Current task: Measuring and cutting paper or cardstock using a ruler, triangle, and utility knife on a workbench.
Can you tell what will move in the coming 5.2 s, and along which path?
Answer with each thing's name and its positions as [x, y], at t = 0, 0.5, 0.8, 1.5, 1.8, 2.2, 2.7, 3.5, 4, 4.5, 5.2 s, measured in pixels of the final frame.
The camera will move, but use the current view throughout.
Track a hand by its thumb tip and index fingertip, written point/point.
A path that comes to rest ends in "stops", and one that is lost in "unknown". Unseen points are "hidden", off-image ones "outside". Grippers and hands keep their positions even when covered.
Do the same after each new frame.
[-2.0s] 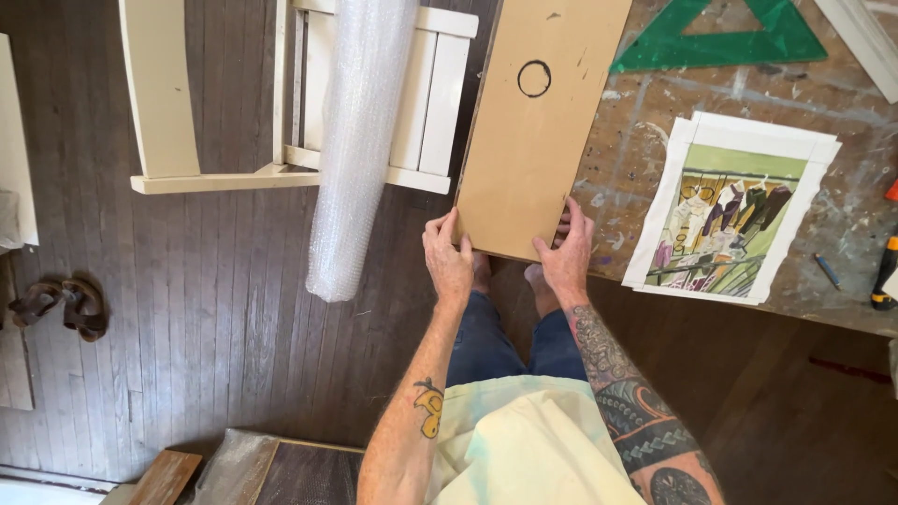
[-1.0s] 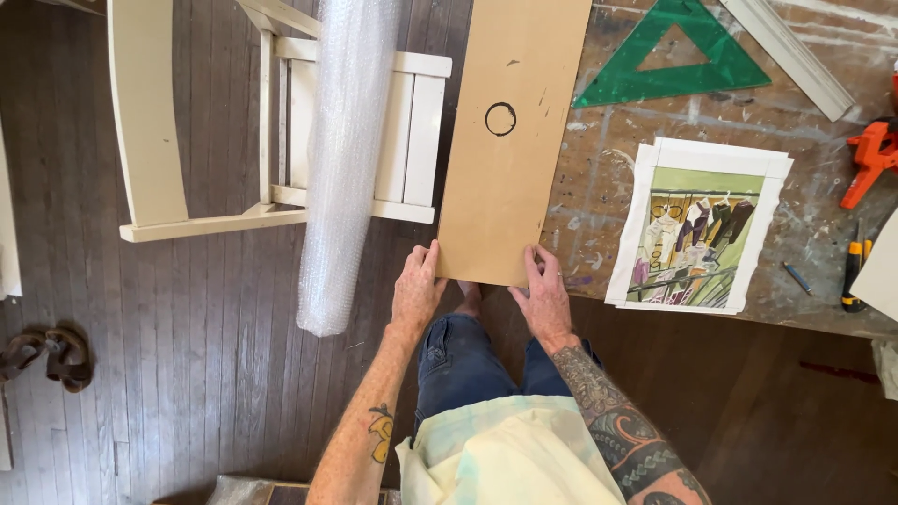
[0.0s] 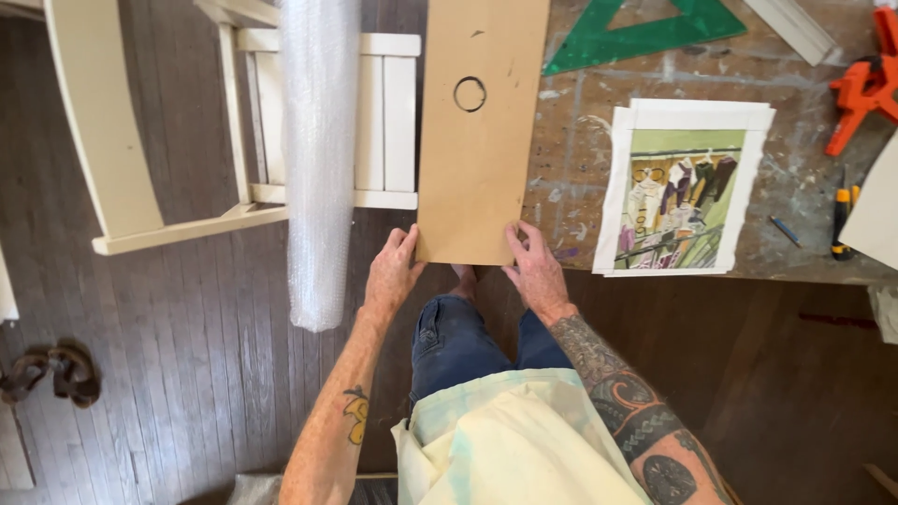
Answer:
long tan MDF board: [480, 81] [488, 29] stops
painting with white border: [682, 191] [682, 191] [682, 191] [679, 199] [693, 203] [550, 200] [428, 175] [445, 167] [441, 165] [436, 169] [407, 161]
cream paper sheet: [876, 210] [876, 210] [876, 210] [876, 210] [876, 210] [876, 210] [876, 210] [876, 210] [876, 210] [876, 210] outside
left hand: [422, 267]/[416, 227] [444, 266]/[416, 222] [569, 284]/[550, 269] [637, 280]/[613, 275] [654, 292]/[637, 281] [511, 309]/[496, 296] [374, 268]/[366, 256] [389, 252]/[382, 240] [392, 255]/[383, 245] [392, 266]/[382, 252] [398, 336]/[391, 332]
right hand: [506, 271]/[508, 228] [549, 260]/[562, 227] [698, 263]/[728, 249] [757, 268]/[763, 254] [762, 259]/[755, 235] [629, 265]/[627, 231] [492, 238]/[502, 209] [505, 226]/[522, 199] [506, 226]/[524, 198] [544, 219]/[562, 203] [827, 235]/[870, 221]

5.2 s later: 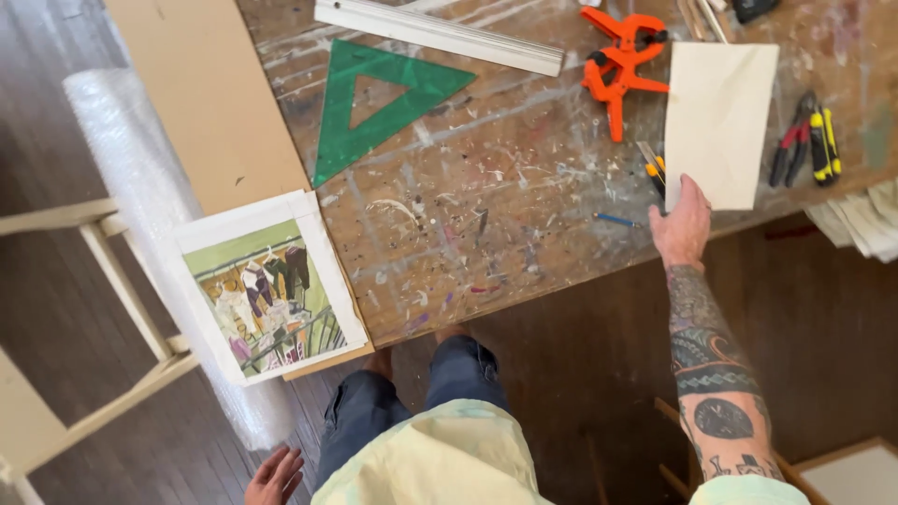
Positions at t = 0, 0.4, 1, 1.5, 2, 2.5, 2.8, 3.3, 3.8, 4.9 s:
painting with white border: [267, 290] [267, 290] [267, 290] [267, 290] [346, 250] [343, 250] [342, 250] [339, 252] [334, 253] [329, 252]
cream paper sheet: [718, 126] [717, 114] [276, 301] [268, 281] [257, 274] [250, 275] [246, 276] [239, 278] [241, 278] [232, 276]
left hand: [287, 456]/[288, 450] [313, 443]/[311, 435] [237, 327]/[228, 305] [223, 313]/[218, 301] [221, 317]/[196, 298] [217, 320]/[189, 298] [215, 320]/[186, 299] [229, 320]/[188, 291] [307, 308]/[285, 232] [306, 309]/[282, 234]
right hand: [653, 208]/[684, 181] [731, 191]/[732, 169] [233, 417]/[213, 403] [317, 366]/[320, 339] [322, 350]/[332, 317] stops

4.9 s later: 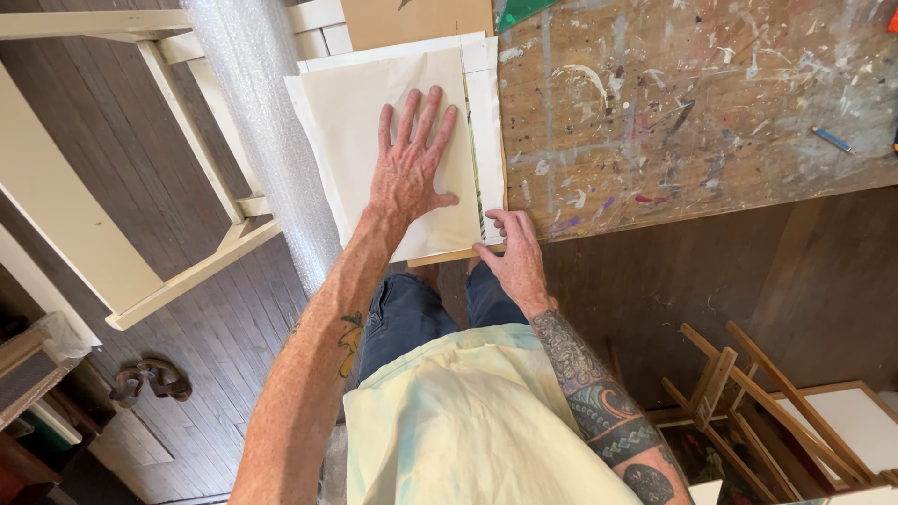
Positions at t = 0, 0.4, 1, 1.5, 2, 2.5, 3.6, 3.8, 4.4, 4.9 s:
metal ruler: outside outside outside outside [497, 25] [442, 83] [453, 141] stops
left hand: [455, 202]/[453, 106] [453, 203]/[456, 109] [458, 202]/[457, 109] [457, 206]/[456, 112] [425, 155]/[444, 115] [425, 144]/[430, 83] [460, 152]/[441, 87] stops
right hand: [476, 246]/[486, 215] [481, 251]/[490, 214] outside outside [564, 191]/[571, 167] [465, 225]/[473, 204] [476, 247]/[484, 233] [477, 247]/[484, 235] [476, 247]/[481, 238] [476, 247]/[482, 244]

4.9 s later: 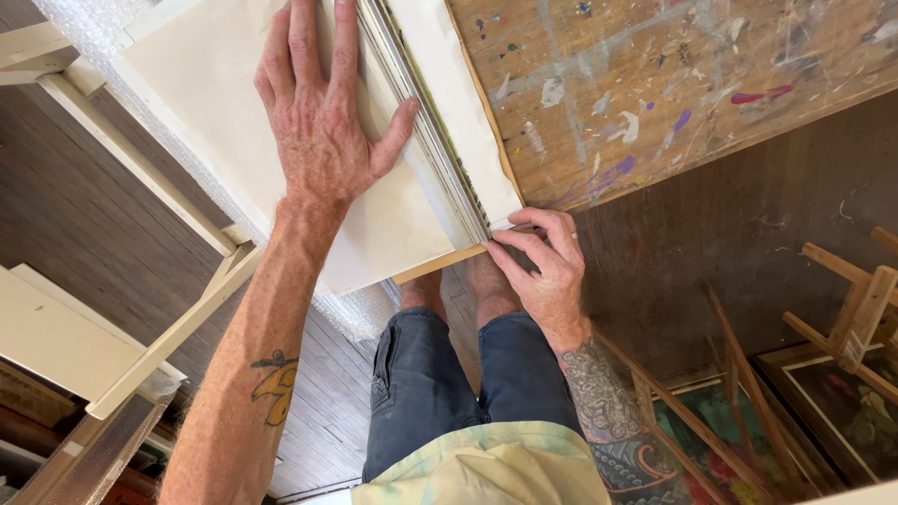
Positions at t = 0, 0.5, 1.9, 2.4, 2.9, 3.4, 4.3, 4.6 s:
metal ruler: [401, 93] [402, 93] [398, 82] [394, 82] [395, 84] [397, 79] [386, 66] [386, 68]
left hand: [415, 96]/[347, 2] [418, 101]/[348, 3] [428, 124]/[353, 11] [428, 120]/[362, 9] [427, 123]/[363, 9] [430, 128]/[364, 8] [428, 125]/[359, 5] [429, 129]/[357, 4]
right hand: [487, 239]/[495, 233] [487, 241]/[492, 236] [481, 242]/[486, 230] [481, 242]/[485, 230] [481, 243]/[489, 234] [487, 243]/[494, 237] [461, 225]/[473, 203] [479, 240]/[493, 233]

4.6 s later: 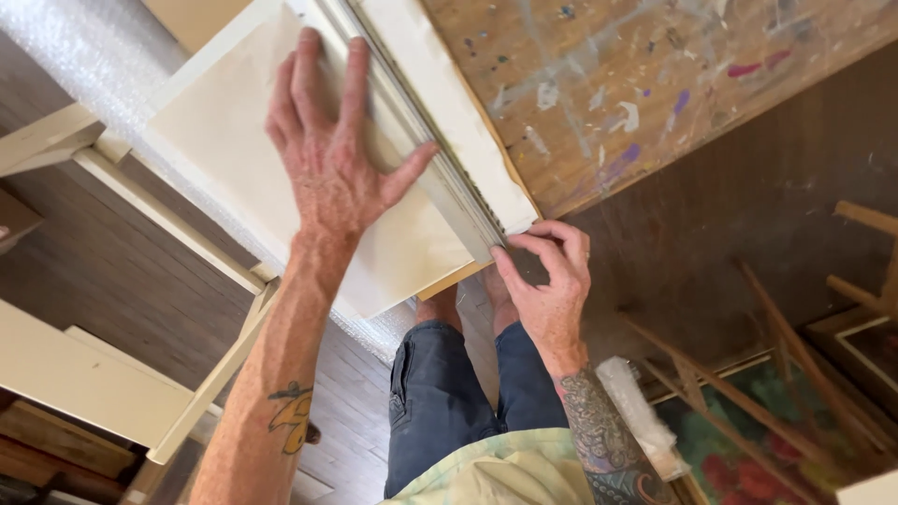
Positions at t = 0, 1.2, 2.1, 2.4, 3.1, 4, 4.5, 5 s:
metal ruler: [386, 98] [394, 93] [375, 86] [375, 84] [379, 83] [361, 66] [350, 59] [360, 55]
left hand: [433, 148]/[352, 45] [441, 139]/[366, 46] [432, 145]/[360, 45] [432, 144]/[359, 45] [437, 144]/[359, 46] [431, 150]/[351, 43] [430, 141]/[347, 42] [320, 153]/[208, 97]
right hand: [496, 246]/[508, 238] [508, 243]/[521, 244] [497, 246]/[508, 241] [496, 246]/[508, 240] [501, 245]/[512, 239] [463, 217]/[467, 184] [458, 216]/[425, 168] [448, 214]/[429, 171]

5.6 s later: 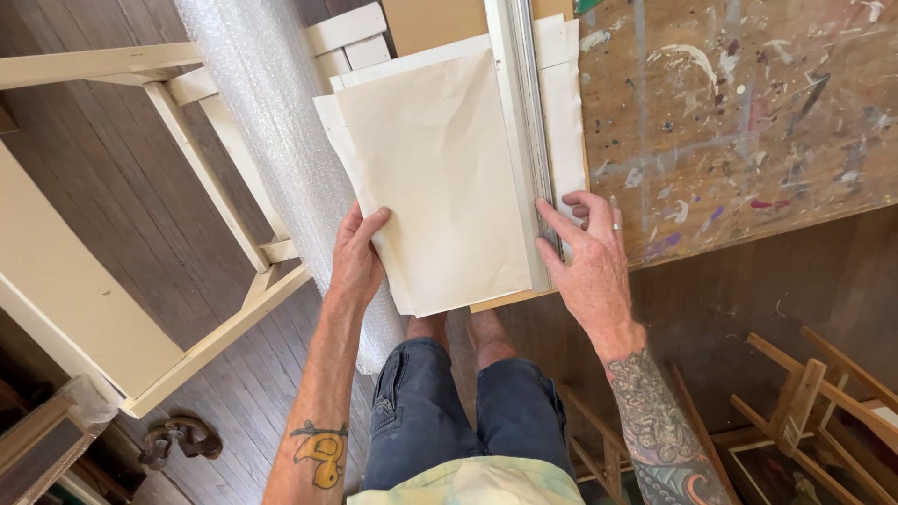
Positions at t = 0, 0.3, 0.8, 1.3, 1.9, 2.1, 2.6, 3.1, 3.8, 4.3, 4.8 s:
painting with white border: [564, 133] [565, 133] [492, 162] [486, 146] [488, 152] [489, 152] [486, 153] [490, 153] [487, 155] [484, 174] [484, 174]
cream paper sheet: [439, 182] [438, 185] [372, 215] [363, 193] [367, 205] [368, 205] [365, 204] [369, 204] [366, 204] [354, 196] [354, 196]
metal ruler: [525, 107] [524, 109] [447, 142] [440, 145] [439, 145] [439, 143] [437, 140] [442, 137] [442, 142] [437, 143] [446, 165]
left hand: [384, 210]/[387, 187] [385, 212]/[388, 196] [325, 243]/[326, 228] [309, 223]/[312, 207] [314, 230]/[318, 214] [315, 230]/[319, 214] [315, 230]/[319, 213] [318, 228]/[321, 210] [310, 228]/[301, 205] [454, 273]/[458, 207] [467, 278]/[460, 186]
right hand: [541, 241]/[540, 205] [539, 244]/[538, 207] [478, 270]/[473, 236] [464, 260]/[459, 221] [464, 263]/[458, 226] [462, 264]/[457, 227] [464, 264]/[459, 227] [465, 263]/[460, 226] [466, 263]/[461, 227] [463, 271]/[458, 234] [497, 278]/[516, 241]

